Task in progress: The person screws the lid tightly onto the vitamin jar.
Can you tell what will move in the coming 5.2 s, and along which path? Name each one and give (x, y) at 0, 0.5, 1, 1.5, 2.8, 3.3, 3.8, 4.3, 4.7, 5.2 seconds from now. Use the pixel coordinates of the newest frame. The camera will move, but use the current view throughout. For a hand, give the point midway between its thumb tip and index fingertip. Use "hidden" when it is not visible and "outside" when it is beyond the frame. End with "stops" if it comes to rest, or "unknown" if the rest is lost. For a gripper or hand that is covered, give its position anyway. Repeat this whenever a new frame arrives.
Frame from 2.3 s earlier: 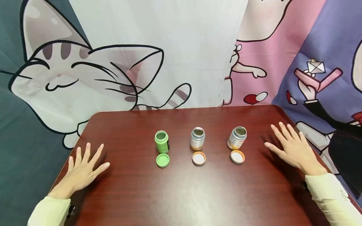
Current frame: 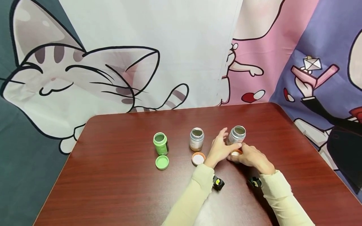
grey jar lid with orange inner rim: (236, 154) (236, 156) (238, 156) (248, 152) (254, 131) (252, 129) (241, 129) stops
right hand: (233, 155) (233, 155) (237, 160) (246, 152) (251, 130) (250, 129) (242, 134) (240, 135) (240, 134) (239, 131)

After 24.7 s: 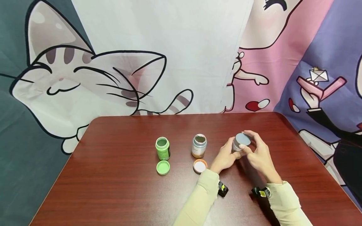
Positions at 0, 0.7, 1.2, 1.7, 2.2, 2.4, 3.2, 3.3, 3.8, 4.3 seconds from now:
grey jar lid with orange inner rim: (200, 166) (200, 166) (200, 166) (200, 166) (200, 166) (200, 166) (200, 166) (200, 166) (200, 167) (209, 159)
left hand: (241, 145) (241, 145) (240, 146) (240, 145) (241, 147) (240, 155) (196, 140) (196, 140) (203, 145) (202, 146)
right hand: (242, 139) (242, 138) (243, 139) (243, 139) (241, 139) (241, 137) (209, 159) (205, 161) (201, 159) (210, 151)

